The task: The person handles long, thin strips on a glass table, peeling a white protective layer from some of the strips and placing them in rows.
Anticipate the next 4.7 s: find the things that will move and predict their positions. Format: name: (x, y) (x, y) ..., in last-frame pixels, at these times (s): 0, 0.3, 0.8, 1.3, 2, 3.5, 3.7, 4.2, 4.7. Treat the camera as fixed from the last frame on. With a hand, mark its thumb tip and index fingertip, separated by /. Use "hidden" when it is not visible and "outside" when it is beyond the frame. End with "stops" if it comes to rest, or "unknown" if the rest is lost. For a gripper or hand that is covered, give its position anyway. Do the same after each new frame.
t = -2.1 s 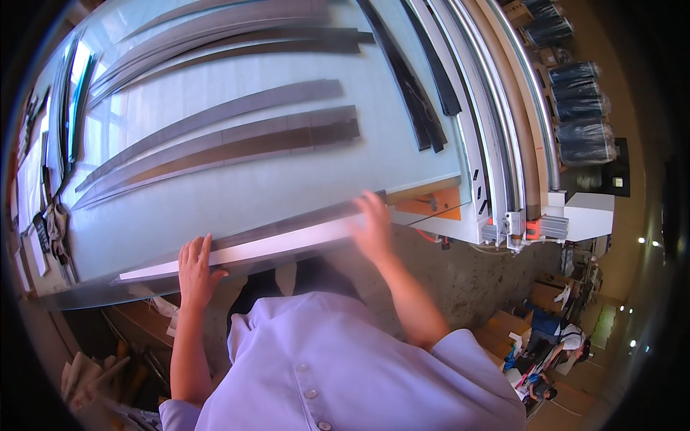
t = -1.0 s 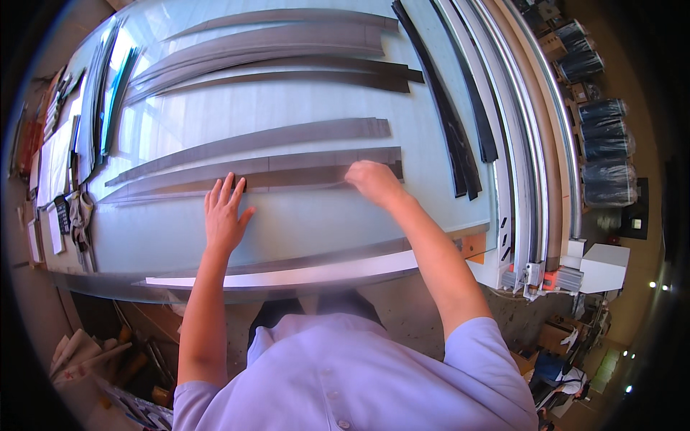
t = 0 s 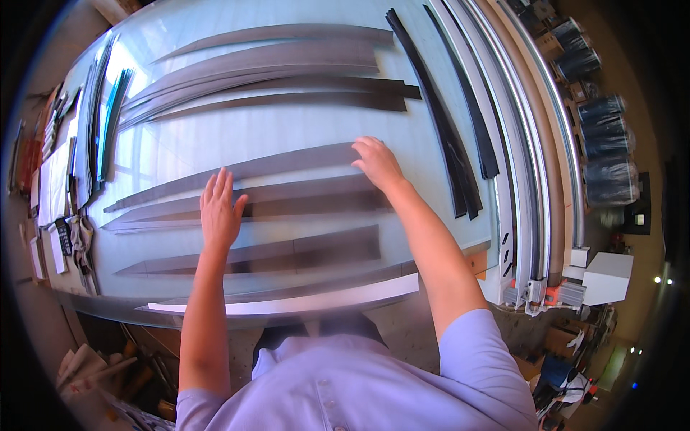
narrow gray and white strip: (248, 168) (246, 168) (242, 164) (221, 267) (254, 275) (254, 266) (251, 265) (251, 266) (260, 263)
left hand: (238, 195)/(229, 175) (235, 190)/(228, 170) (234, 185)/(227, 168) (272, 267)/(269, 235) (344, 251)/(331, 249) (225, 265)/(217, 269) stops
right hand: (354, 157)/(359, 153) (358, 158)/(360, 155) (364, 134)/(364, 131) (351, 264)/(351, 266) (377, 248)/(373, 230) (378, 249)/(376, 229) (381, 249)/(379, 227) (382, 247)/(379, 227) (333, 288)/(336, 258)

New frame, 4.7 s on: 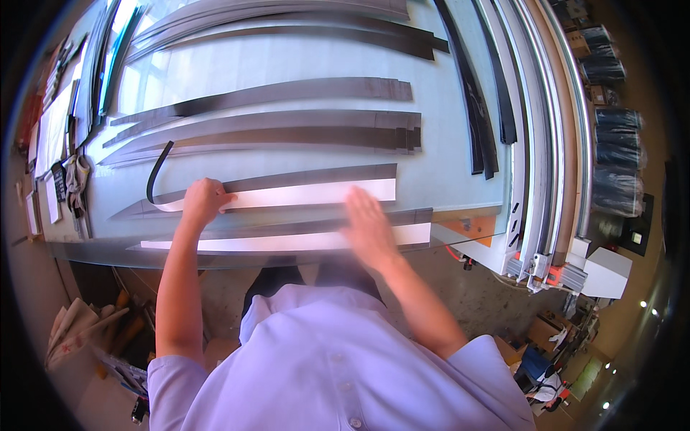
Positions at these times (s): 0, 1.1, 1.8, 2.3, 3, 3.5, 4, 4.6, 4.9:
wide gray tapered strip: (270, 183) (270, 183) (270, 183) (269, 185) (293, 176) (295, 170) (288, 223) (292, 231) (292, 231)
narrow gray and white strip: (264, 197) (267, 195) (268, 195) (271, 196) (293, 189) (295, 183) (288, 237) (292, 243) (292, 243)
wide gray tapered strip: hidden hidden hidden hidden (266, 127) (266, 127) (266, 127) (272, 127) (276, 144)
left hand: (232, 196)/(222, 201) (170, 207)/(161, 209) (169, 209)/(158, 207) (151, 211)/(140, 213) (150, 204)/(143, 200) (253, 206)/(250, 172) (247, 258)/(243, 224) (246, 154)/(240, 123) (236, 168)/(242, 153)
right hand: (341, 229)/(348, 196) (351, 198)/(368, 199) (352, 198)/(368, 197) (431, 193)/(444, 195) (425, 187)/(431, 183) (366, 202)/(358, 176) (351, 252)/(346, 228) (391, 148)/(388, 141) (402, 173)/(399, 169)

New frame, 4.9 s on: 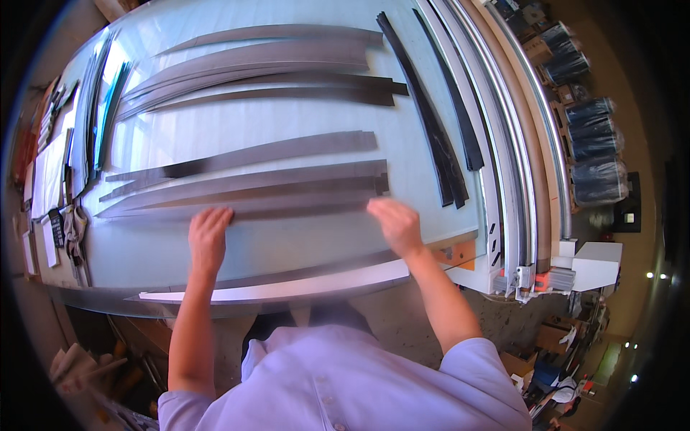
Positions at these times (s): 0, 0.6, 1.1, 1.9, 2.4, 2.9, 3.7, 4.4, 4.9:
wide gray tapered strip: (259, 203) (258, 235) (254, 228) stops
narrow gray and white strip: (243, 157) (243, 157) (243, 153) (224, 228) (240, 256) (251, 242) (250, 241) stops
left hand: (225, 225)/(229, 212) (242, 253)/(242, 233) (253, 178)/(245, 154) (251, 235)/(248, 214) (328, 234)/(319, 236) (331, 227)/(323, 228) (332, 227)/(323, 228) (311, 232)/(299, 230) (223, 238)/(212, 244)
right hand: (374, 218)/(370, 214) (340, 152)/(339, 143) (346, 141)/(348, 141) (341, 222)/(343, 224) (376, 224)/(372, 210) (372, 229)/(369, 210) stops

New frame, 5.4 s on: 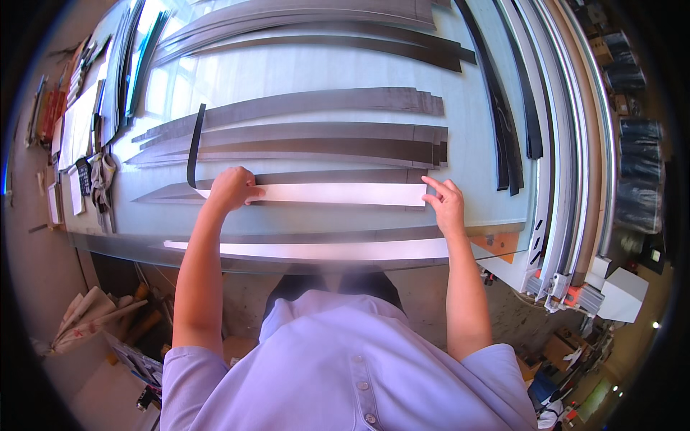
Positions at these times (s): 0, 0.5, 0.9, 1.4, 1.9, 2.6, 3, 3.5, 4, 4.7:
wide gray tapered strip: (293, 178) (293, 178) (293, 178) (293, 178) (293, 178) (293, 178) (293, 178) (318, 180) (325, 188) (323, 230)
narrow gray and white strip: (285, 193) (286, 192) (301, 192) (300, 193) (306, 193) (303, 191) (304, 193) (321, 191) (325, 201) (321, 243)
left hand: (260, 192)/(249, 196) (259, 191)/(248, 196) (283, 192)/(274, 196) (223, 195)/(219, 195) (199, 195)/(190, 197) (170, 195)/(163, 201) (204, 207)/(186, 195) (242, 206)/(227, 180) (273, 221)/(274, 186) (260, 264)/(261, 230)
right hand: (423, 199)/(424, 179) (333, 230)/(345, 191) (416, 208)/(425, 193) (380, 209)/(397, 210) (383, 209)/(399, 210) (382, 208)/(398, 209) (382, 209)/(397, 209) (377, 213)/(382, 194) (376, 230)/(377, 203) (441, 245)/(453, 235)

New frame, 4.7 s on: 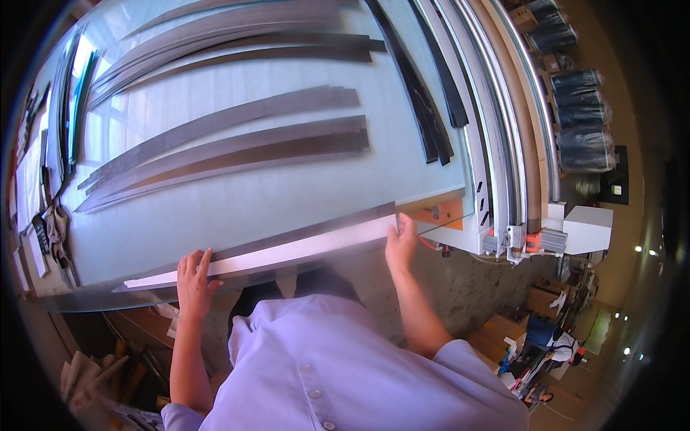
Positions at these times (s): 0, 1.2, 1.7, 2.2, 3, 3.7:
wide gray tapered strip: (232, 150) (235, 165) (240, 206) (232, 199) stops
narrow gray and white strip: (216, 122) (216, 122) (213, 125) (208, 124) (241, 196) (244, 195)
left hand: (216, 285)/(208, 251) (191, 193)/(195, 178) (217, 232)/(216, 210) (220, 229)/(216, 205) (311, 199)/(303, 200) (321, 187)/(311, 187)
right hand: (384, 227)/(393, 215) (379, 154)/(375, 148) (335, 103)/(335, 95) (328, 92)/(330, 81) (372, 191)/(370, 183) (361, 189)/(361, 167)

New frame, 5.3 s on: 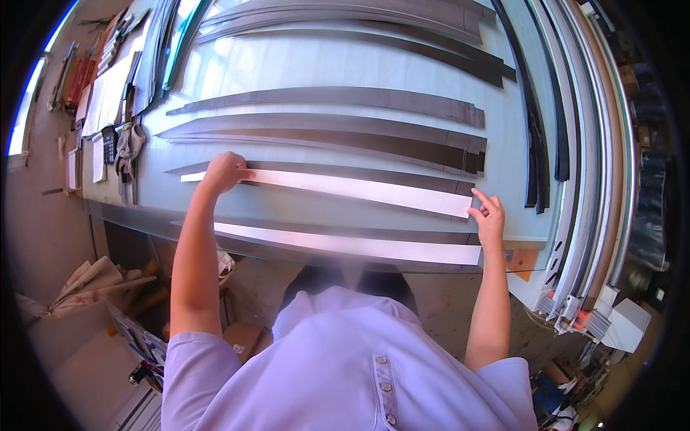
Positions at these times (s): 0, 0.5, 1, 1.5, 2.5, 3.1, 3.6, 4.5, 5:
wide gray tapered strip: (323, 170) (323, 170) (323, 170) (323, 170) (323, 170) (323, 170) (323, 170) (347, 225) (353, 232)
narrow gray and white strip: (321, 184) (331, 186) (337, 188) (333, 185) (323, 185) (330, 188) (330, 188) (342, 236) (347, 243)
left hand: (250, 175)/(239, 176) (249, 174)/(240, 174) (252, 178)/(241, 179) (250, 180)/(241, 179) (210, 179)/(199, 178) (248, 188)/(222, 176) (208, 187)/(188, 182) (308, 247)/(308, 215) (311, 255)/(313, 220)
right hand: (468, 213)/(474, 190) (405, 211)/(411, 188) (461, 227)/(476, 208) (425, 209)/(440, 213) (431, 209)/(443, 213) (425, 217)/(442, 191) (467, 217)/(485, 200) (407, 261)/(407, 232) (468, 251)/(484, 239)

